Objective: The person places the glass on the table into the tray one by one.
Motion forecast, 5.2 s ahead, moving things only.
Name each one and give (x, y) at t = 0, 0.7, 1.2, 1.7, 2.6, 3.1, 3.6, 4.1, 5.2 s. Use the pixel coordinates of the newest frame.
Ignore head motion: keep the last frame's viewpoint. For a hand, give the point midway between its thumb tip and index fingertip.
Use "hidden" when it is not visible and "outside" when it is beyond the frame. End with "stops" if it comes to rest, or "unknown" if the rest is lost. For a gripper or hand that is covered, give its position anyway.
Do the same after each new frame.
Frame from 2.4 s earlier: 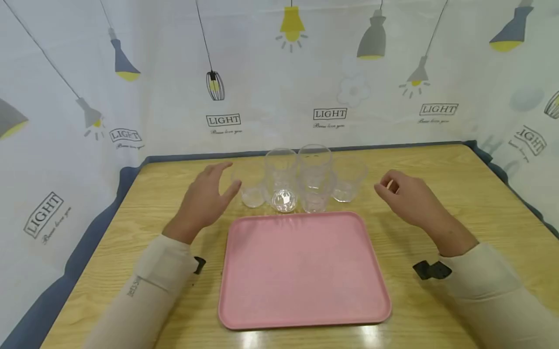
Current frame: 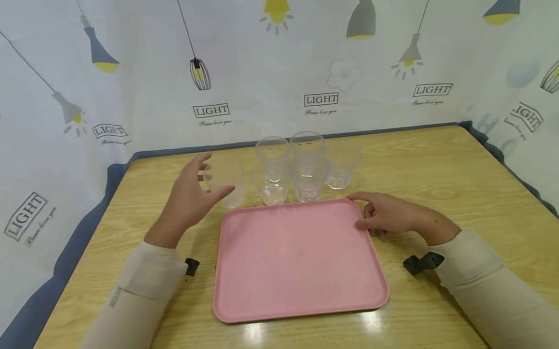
clear plastic glass: (226, 181) (232, 195) (237, 208) (240, 213) (240, 213) (243, 220) stops
left hand: (227, 169) (231, 188) (234, 202) (237, 205) (240, 200) (244, 192) (262, 181) (270, 174) (270, 174)

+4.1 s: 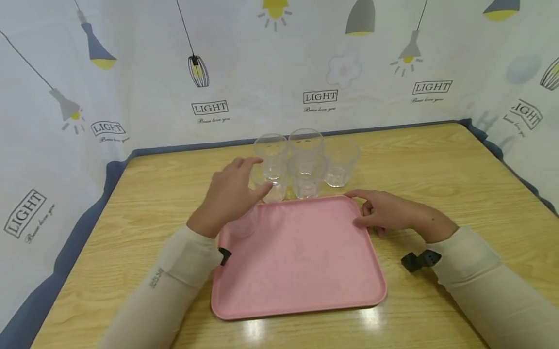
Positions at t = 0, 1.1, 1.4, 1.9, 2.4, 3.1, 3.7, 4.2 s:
clear plastic glass: (272, 181) (272, 181) (271, 180) (270, 180) (267, 175) (265, 170) (271, 174) (274, 188)
left hand: (269, 172) (269, 172) (269, 171) (269, 173) (267, 169) (266, 165) (272, 170) (274, 184)

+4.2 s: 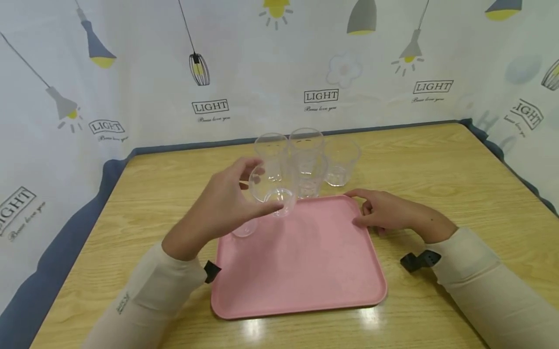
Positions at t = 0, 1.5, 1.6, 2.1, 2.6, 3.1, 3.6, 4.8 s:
clear plastic glass: (275, 188) (252, 241) (250, 247) (242, 258) (237, 255) stops
left hand: (275, 184) (253, 236) (250, 240) (242, 251) (237, 247) (237, 246) (237, 245) (229, 193)

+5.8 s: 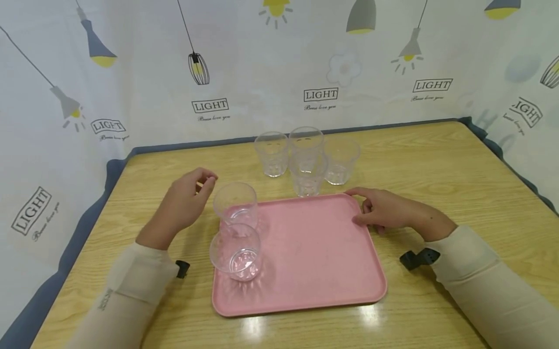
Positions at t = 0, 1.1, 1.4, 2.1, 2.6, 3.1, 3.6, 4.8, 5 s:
left hand: (220, 179) (234, 214) stops
right hand: (345, 205) (344, 204) (344, 205) (345, 204) (350, 186) (347, 152) (341, 151) (342, 152) (346, 152)

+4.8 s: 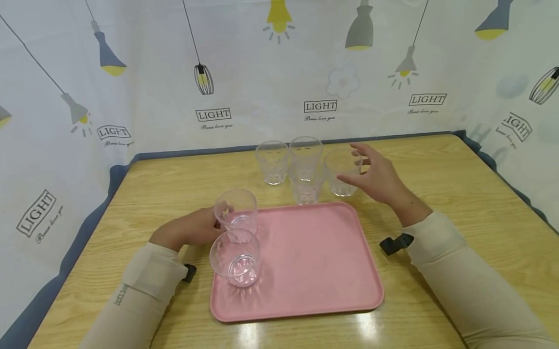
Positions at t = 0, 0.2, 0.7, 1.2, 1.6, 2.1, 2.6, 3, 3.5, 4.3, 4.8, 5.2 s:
clear plastic glass: (344, 173) (346, 174) (346, 175) (348, 176) (350, 175) (345, 181) (344, 185) (338, 192) (328, 198) (318, 202) (302, 207) (292, 210)
right hand: (341, 160) (345, 161) (344, 162) (344, 166) (346, 165) (342, 171) (339, 176) (333, 184) (323, 190) (315, 196) (298, 200) (287, 202)

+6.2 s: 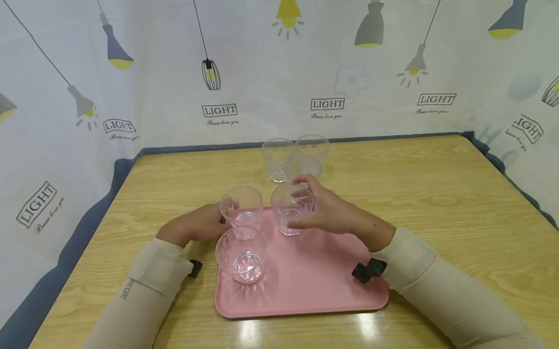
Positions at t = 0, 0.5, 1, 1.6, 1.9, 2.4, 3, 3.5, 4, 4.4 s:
clear plastic glass: (303, 172) (303, 172) (303, 172) (303, 172) (303, 172) (303, 172) (308, 180) (315, 181) (322, 181) (323, 180)
right hand: (290, 201) (288, 200) (293, 195) (312, 172) (314, 170) (312, 179) (314, 183) (317, 187) stops

